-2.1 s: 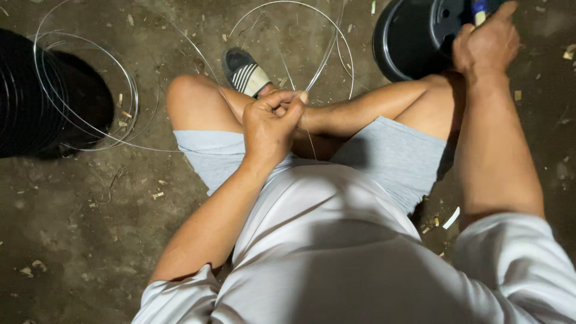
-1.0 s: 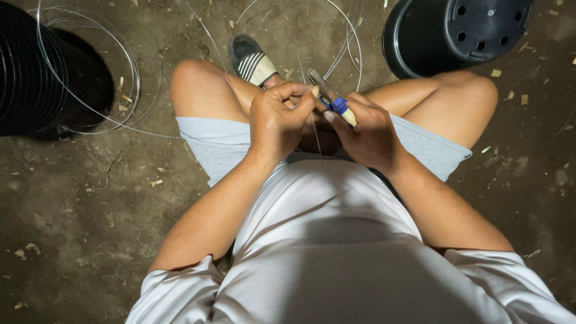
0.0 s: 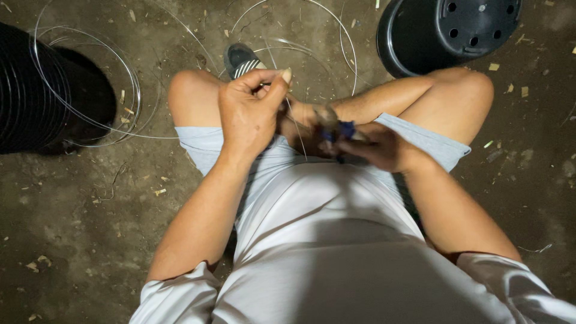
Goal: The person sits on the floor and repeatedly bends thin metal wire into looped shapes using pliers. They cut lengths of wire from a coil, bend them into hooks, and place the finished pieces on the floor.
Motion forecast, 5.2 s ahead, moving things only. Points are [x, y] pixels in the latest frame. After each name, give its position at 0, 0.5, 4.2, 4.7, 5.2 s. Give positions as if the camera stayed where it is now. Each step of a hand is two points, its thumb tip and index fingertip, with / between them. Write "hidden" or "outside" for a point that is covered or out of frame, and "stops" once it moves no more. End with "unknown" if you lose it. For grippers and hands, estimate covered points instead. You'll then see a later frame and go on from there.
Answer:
blue and cream pliers: [337, 130] [487, 13] [466, 7] stops
long coiled thin wire: [281, 81] [274, 75] hidden hidden [227, 72]
curved cut length of wire: hidden hidden outside [313, 31] [252, 83]
left hand: [287, 74]/[290, 77] [279, 67]/[282, 67] unknown
right hand: [341, 142]/[334, 144] [480, 36]/[502, 27] [413, 56]/[407, 65] [346, 64]/[344, 61] [265, 81]/[262, 68]

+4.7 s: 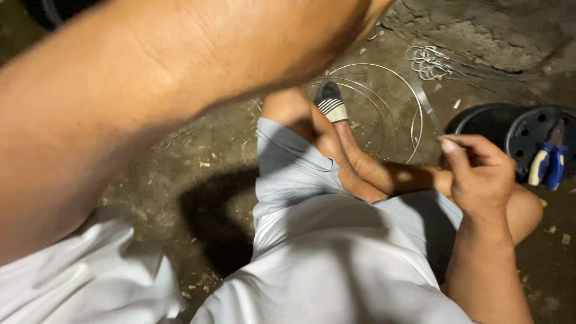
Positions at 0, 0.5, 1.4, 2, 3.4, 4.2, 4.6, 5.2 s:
long coiled thin wire: hidden [398, 101] [421, 110] [415, 122] [420, 18] [402, 144] [391, 40] [456, 95]
curved cut length of wire: [430, 110] [396, 117] [428, 110] [419, 121] [428, 12] [428, 138] [395, 38] [472, 85]
left hand: [366, 39]/[350, 46] [392, 105]/[388, 111] [418, 121]/[423, 117] [406, 133]/[406, 143] [392, 41]/[389, 27] [353, 153]/[356, 149] [361, 63]/[363, 61] [444, 99]/[444, 103]
right hand: [445, 143]/[443, 141] [404, 120]/[411, 111] [424, 119]/[428, 92] [429, 118]/[433, 114] [418, 33]/[402, 40] [487, 106]/[477, 104] [434, 129]/[417, 126] [363, 131]/[362, 122]

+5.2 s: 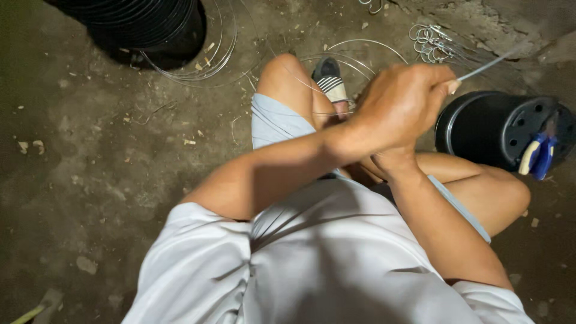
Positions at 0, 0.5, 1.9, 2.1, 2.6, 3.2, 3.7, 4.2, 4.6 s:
long coiled thin wire: [464, 78] [461, 102] [376, 103] [376, 103] [375, 109] [377, 112] [375, 119] [358, 111] [354, 114]
curved cut length of wire: [481, 69] [480, 93] [396, 102] [396, 102] [394, 106] [394, 109] [393, 114] [394, 89] [395, 88]
left hand: [453, 82]/[450, 86] [447, 108]/[446, 109] [349, 102]/[339, 108] [349, 108]/[348, 102] [351, 118]/[353, 111] [358, 116]/[355, 111] [356, 122]/[355, 117] [351, 114]/[352, 109] [350, 113]/[351, 111]
right hand: [361, 111]/[360, 101] [377, 118]/[368, 110] [422, 100]/[415, 99] [424, 99]/[417, 97] [426, 103]/[419, 101] [419, 106]/[413, 106] [410, 106]/[406, 103] [361, 128]/[355, 121] [345, 145]/[342, 141]

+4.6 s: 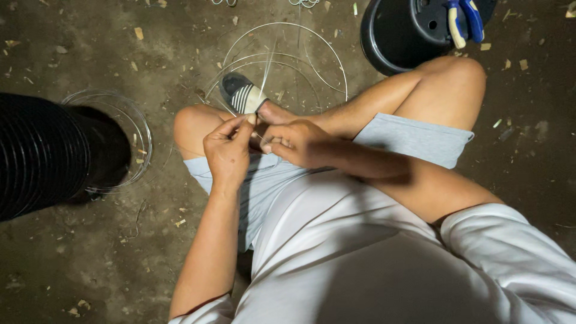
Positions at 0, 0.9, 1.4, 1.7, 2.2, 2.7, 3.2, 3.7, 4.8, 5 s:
blue and cream pliers: [462, 14] [449, 1] [301, 123] [275, 129] [263, 127] [266, 126] [272, 128] [275, 128] [344, 119] [422, 25]
long coiled thin wire: [256, 117] [251, 114] [252, 116] [248, 117] [247, 124] [248, 127] [249, 127] [248, 129] [229, 126] [227, 124]
curved cut length of wire: [269, 67] [273, 67] [286, 65] [287, 64] [292, 64] [292, 64] [289, 70] [291, 68] [301, 47] [301, 47]
left hand: [251, 120]/[252, 116] [247, 116]/[249, 114] [249, 116]/[251, 116] [246, 117]/[248, 115] [247, 119]/[250, 116] [248, 122]/[251, 121] [250, 124]/[253, 125] [250, 126]/[253, 126] [230, 120]/[234, 119] [228, 118]/[231, 119]
right hand: [271, 148]/[267, 145] [442, 25]/[468, 8] [310, 132]/[304, 132] [286, 140]/[292, 150] [273, 138]/[275, 136] [278, 135]/[281, 139] [281, 139]/[285, 142] [284, 140]/[284, 133] [337, 126]/[341, 124] [412, 49]/[425, 50]

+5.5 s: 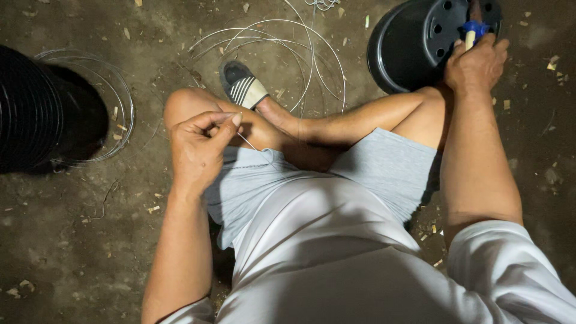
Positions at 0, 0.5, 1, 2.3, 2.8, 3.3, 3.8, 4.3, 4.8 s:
long coiled thin wire: [234, 124] [237, 117] [206, 96] [204, 86] [209, 88] stops
wire hook with long tails: hidden hidden hidden outside [299, 17] [278, 5] stops
small bunch of wire hooks: hidden hidden hidden hidden hidden hidden outside [338, 21] [342, 24]
left hand: [237, 119]/[238, 119] [240, 112]/[242, 109] [216, 92]/[213, 89] [225, 92]/[221, 88] stops
right hand: [461, 46]/[485, 40] [433, 45]/[450, 25] [333, 48]/[336, 40] [323, 7]/[325, 1] [300, 10]/[301, 12] [294, 14]/outside [337, 20]/[335, 3] [352, 31]/[346, 22] [345, 46]/[342, 41]

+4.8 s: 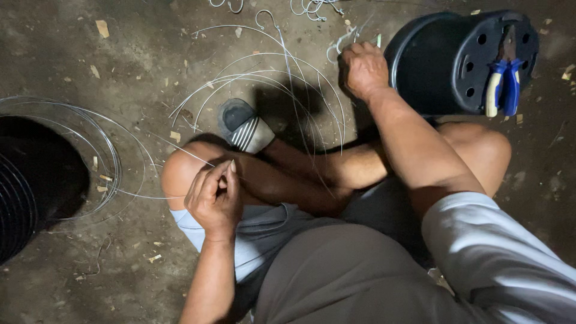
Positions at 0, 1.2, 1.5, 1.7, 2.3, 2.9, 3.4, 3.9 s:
long coiled thin wire: [212, 166] [214, 163] [214, 163] [213, 162] [215, 160] [200, 188] [190, 200] [190, 207]
small bunch of wire hooks: [347, 40] hidden hidden hidden hidden [310, 80] stops
wire hook with long tails: hidden [321, 9] [323, 14] [326, 19] [329, 25] [293, 57] stops
left hand: [231, 164]/[227, 163] [234, 164]/[230, 161] [232, 165]/[228, 162] [233, 163]/[228, 162] [234, 158]/[230, 158] [219, 181]/[214, 182] [203, 197]/[198, 194] [205, 209]/[200, 203]
right hand: [350, 68]/[346, 60] [325, 42]/[323, 32] [325, 47]/[324, 36] [327, 54]/[325, 43] [332, 49]/[329, 38] [363, 120]/[357, 116] [244, 149]/[234, 151] [234, 137]/[227, 135]

